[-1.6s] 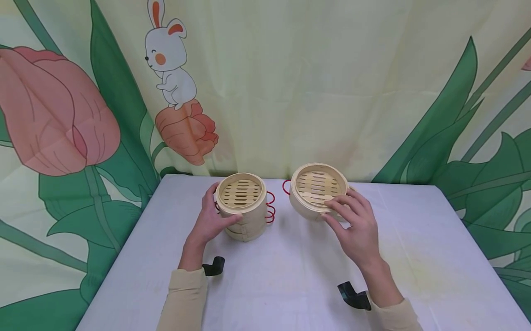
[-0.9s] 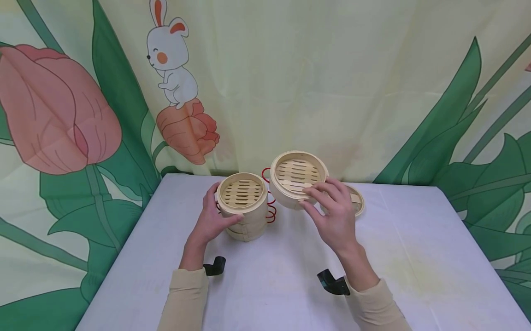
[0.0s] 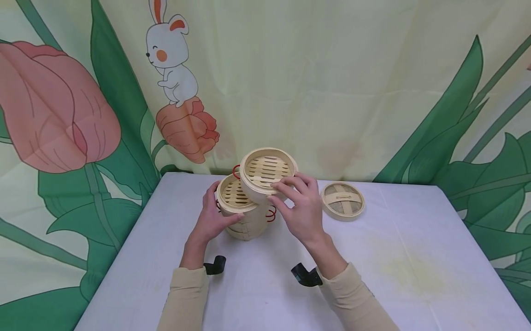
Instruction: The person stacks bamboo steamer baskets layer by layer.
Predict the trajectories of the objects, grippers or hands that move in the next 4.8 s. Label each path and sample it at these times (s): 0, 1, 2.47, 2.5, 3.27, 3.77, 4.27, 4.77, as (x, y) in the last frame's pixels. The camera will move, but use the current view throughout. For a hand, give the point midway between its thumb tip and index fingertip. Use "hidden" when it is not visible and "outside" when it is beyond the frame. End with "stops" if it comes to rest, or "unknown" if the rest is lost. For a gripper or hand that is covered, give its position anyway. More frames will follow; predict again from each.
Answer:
bamboo steamer basket with red handles: (268, 173) (248, 177) (241, 181) stops
left hand: (234, 198) (233, 198) (233, 199) (233, 199) (233, 199) (232, 196) (226, 194) (221, 188)
right hand: (272, 193) (248, 195) (240, 197) (240, 197) unknown

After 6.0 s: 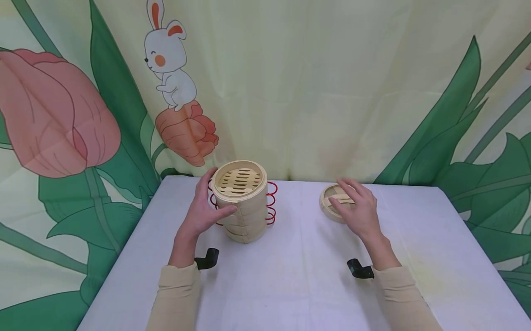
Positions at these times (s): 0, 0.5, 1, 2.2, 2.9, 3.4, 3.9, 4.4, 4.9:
round woven bamboo steamer lid: (341, 202) (341, 202) (341, 202) (342, 203) (343, 202) (344, 198) (341, 190) (335, 185) (325, 175)
right hand: (339, 191) (343, 195) (343, 199) (346, 202) (348, 200) (348, 196) (346, 189) (342, 183) (334, 172)

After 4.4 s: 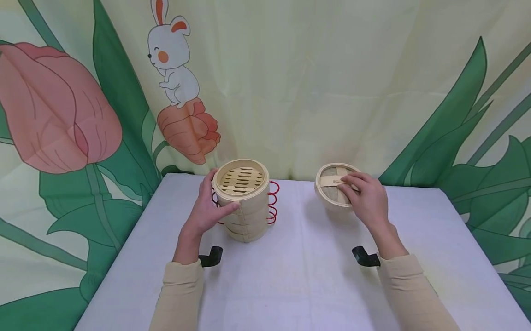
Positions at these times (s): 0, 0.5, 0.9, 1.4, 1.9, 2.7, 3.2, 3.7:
round woven bamboo steamer lid: (339, 185) (329, 175) (318, 169) (306, 167) (298, 165) (275, 161) (250, 165) hidden
right hand: (345, 183) (337, 172) (323, 166) (311, 163) (302, 161) (278, 156) (253, 160) unknown

